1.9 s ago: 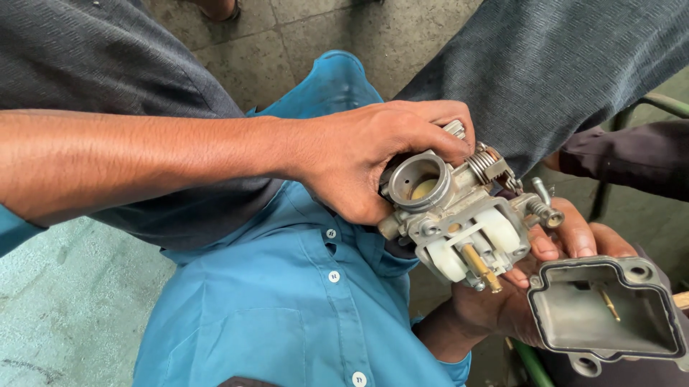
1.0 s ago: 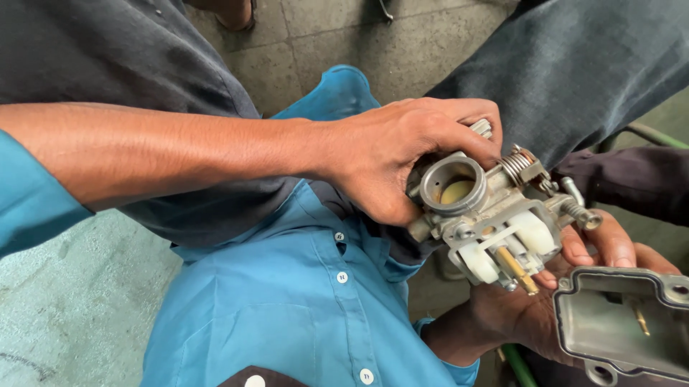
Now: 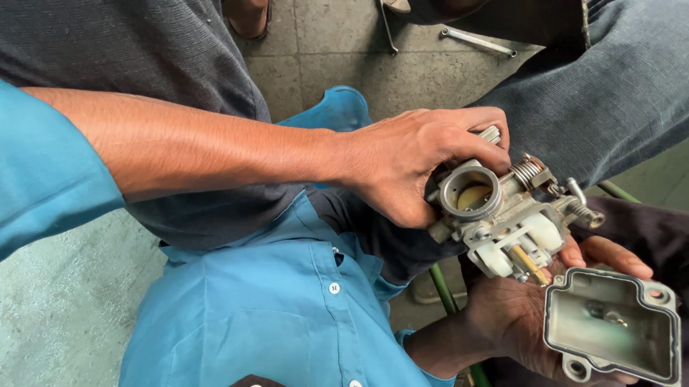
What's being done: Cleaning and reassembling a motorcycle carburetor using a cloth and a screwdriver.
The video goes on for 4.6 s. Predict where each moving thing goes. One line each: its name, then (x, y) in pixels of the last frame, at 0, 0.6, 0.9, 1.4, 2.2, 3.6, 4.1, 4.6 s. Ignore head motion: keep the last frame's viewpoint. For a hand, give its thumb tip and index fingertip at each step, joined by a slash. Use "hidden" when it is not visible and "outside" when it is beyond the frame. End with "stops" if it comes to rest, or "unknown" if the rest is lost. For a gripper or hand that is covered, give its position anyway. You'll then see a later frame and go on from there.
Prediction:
metal carburetor body with white floats: (510, 215) (513, 208) (518, 209) (532, 209) (576, 193) outside outside outside
gray metal float bowl: (611, 325) (600, 321) (604, 328) (564, 326) (592, 322) outside outside outside
left hand: (444, 223)/(497, 181) (447, 217)/(505, 174) (447, 219)/(508, 173) (463, 198)/(544, 165) (501, 182)/(603, 132) outside outside outside
right hand: outside outside/(644, 334) outside/(636, 325) (613, 384)/(576, 301) (634, 381)/(613, 302) outside outside outside

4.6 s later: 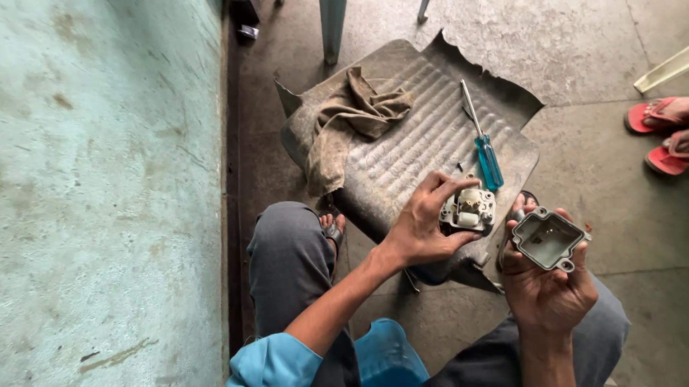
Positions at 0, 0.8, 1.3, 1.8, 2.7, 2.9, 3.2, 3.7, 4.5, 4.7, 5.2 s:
metal carburetor body with white floats: (468, 209) (472, 216) (471, 221) (468, 226) (459, 217) (457, 217) (458, 216) (470, 231) (476, 235) (476, 234) (472, 230)
gray metal float bowl: (547, 239) (570, 285) (581, 288) (590, 256) (522, 208) (529, 205) (561, 207) (594, 188) (612, 209) (610, 209) (598, 195)
left hand: (477, 239)/(477, 182) (479, 237)/(480, 191) (476, 251)/(478, 203) (472, 253)/(472, 203) (460, 237)/(460, 196) (457, 238)/(458, 194) (457, 241)/(462, 189) (464, 257)/(481, 195) (463, 263)/(489, 202) (463, 262)/(488, 201) (462, 260)/(487, 193)
right hand: (588, 245)/(560, 223) (581, 317)/(602, 270) (596, 321)/(604, 279) (626, 266)/(614, 234) (520, 242)/(502, 188) (523, 237)/(512, 186) (563, 230)/(562, 194) (616, 198)/(610, 187) (637, 203)/(607, 195) (642, 204)/(605, 193) (635, 201)/(601, 183)

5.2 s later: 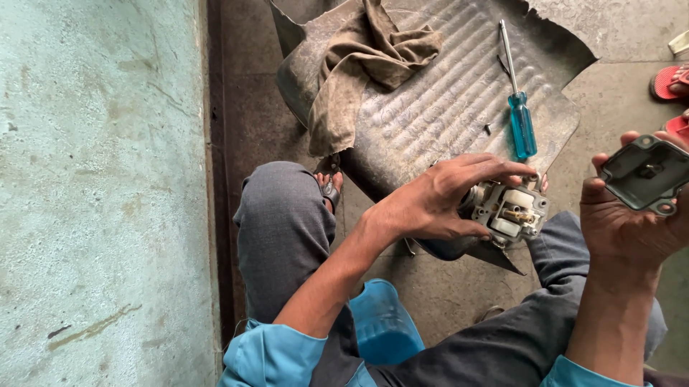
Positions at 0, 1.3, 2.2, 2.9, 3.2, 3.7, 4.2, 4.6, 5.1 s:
metal carburetor body with white floats: (508, 211) (510, 209) (512, 217) (514, 219) (511, 222) (516, 233) (503, 217) (504, 222) (500, 223)
gray metal float bowl: (647, 174) (624, 205) (666, 198) (624, 229) (602, 232) (610, 249) (550, 233) (557, 236) (550, 244)
left hand: (489, 243)/(536, 169) (494, 237)/(528, 164) (489, 247)/(533, 178) (494, 248)/(533, 178) (491, 257)/(534, 184) (485, 265)/(544, 196) (492, 258)/(534, 179) (489, 255)/(533, 184) (488, 255)/(530, 184)
right hand: outside/(654, 160) (615, 230)/(642, 178) (664, 235)/outside (610, 252)/(617, 218) (568, 253)/(593, 198) (581, 274)/(618, 213) (524, 254)/(574, 209) (532, 251)/(574, 218) (530, 263)/(568, 223)

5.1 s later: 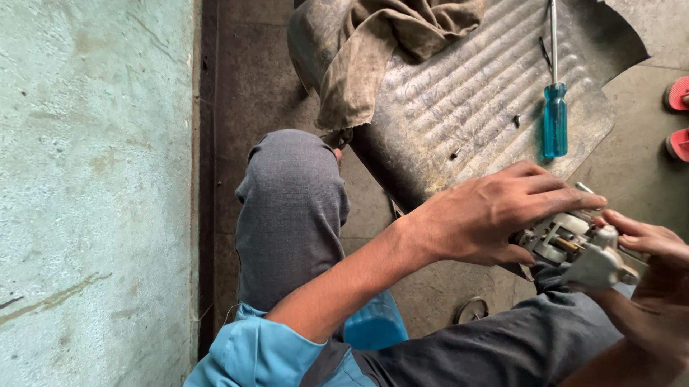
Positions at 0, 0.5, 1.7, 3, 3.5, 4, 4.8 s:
metal carburetor body with white floats: (556, 236) (553, 233) (544, 215) (549, 210) (544, 211) (568, 213) (589, 222)
gray metal float bowl: (598, 262) (592, 253) (583, 226) (605, 215) (596, 217) outside (665, 306)
left hand: (531, 269)/(608, 199) (539, 261)/(608, 197) (557, 253)/(603, 180) (535, 236)/(600, 170) (533, 237)/(598, 174) (524, 231)/(620, 170) (533, 242)/(639, 188)
right hand: (570, 279)/(625, 242) (564, 270)/(620, 240) (553, 241)/(608, 197) (592, 239)/(630, 190) (588, 239)/(627, 191) outside outside

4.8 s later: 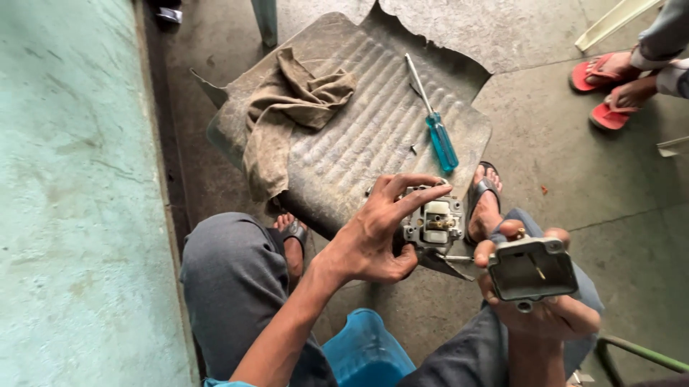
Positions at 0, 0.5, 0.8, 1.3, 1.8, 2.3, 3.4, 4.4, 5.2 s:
metal carburetor body with white floats: (433, 223) (432, 228) (438, 233) (437, 229) (439, 227) (437, 232) (429, 237) (420, 228) (412, 215)
gray metal float bowl: (532, 270) (559, 247) (581, 264) (546, 226) (540, 239) (480, 229) (455, 222) (452, 219) (466, 216)
left hand: (407, 251)/(448, 186) (408, 255)/(447, 190) (419, 266)/(449, 196) (433, 267)/(441, 182) (439, 266)/(443, 185) (443, 265)/(444, 192) (442, 263)/(441, 192) (441, 257)/(434, 189) (423, 247)/(417, 178)
right hand: (565, 300)/(550, 248) (570, 266)/(580, 230) (582, 270)/(593, 245) (560, 247)/(561, 217) (589, 251)/(565, 239) (451, 253)/(504, 234) (439, 237)/(481, 215) (434, 226)/(476, 211) (452, 229)/(489, 204)

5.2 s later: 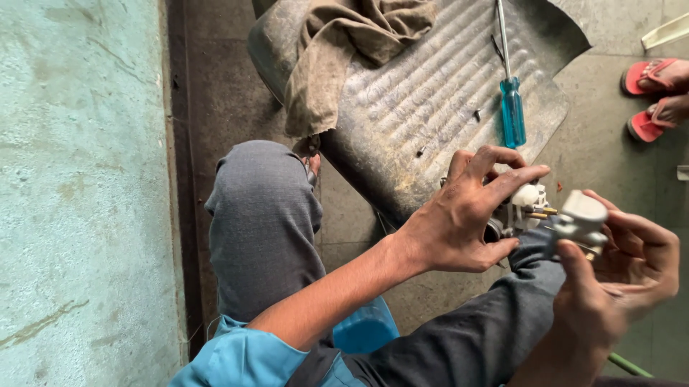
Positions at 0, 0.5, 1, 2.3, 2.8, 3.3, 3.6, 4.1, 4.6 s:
metal carburetor body with white floats: (518, 207) (503, 193) (508, 200) (511, 197) (518, 198) (517, 197) (510, 197) (500, 197) (501, 197)
gray metal float bowl: (579, 224) (615, 273) (586, 289) (605, 254) (599, 241) (609, 258) (611, 258) (592, 245) (603, 247)
left hand: (514, 243)/(547, 168) (480, 212)/(519, 163) (483, 208)/(527, 168) (483, 205)/(527, 174) (492, 213)/(542, 165) (493, 214)/(536, 174) (489, 215)/(530, 178) (480, 213)/(525, 165) (478, 216)/(523, 163)
right hand: (560, 234)/(611, 216) (669, 297)/(630, 238) (641, 256)/(629, 240) (684, 298)/(584, 252) (661, 275)/(579, 243) (659, 269)/(588, 250) (661, 273)/(609, 220) (572, 274)/(616, 214) (575, 274)/(616, 223)

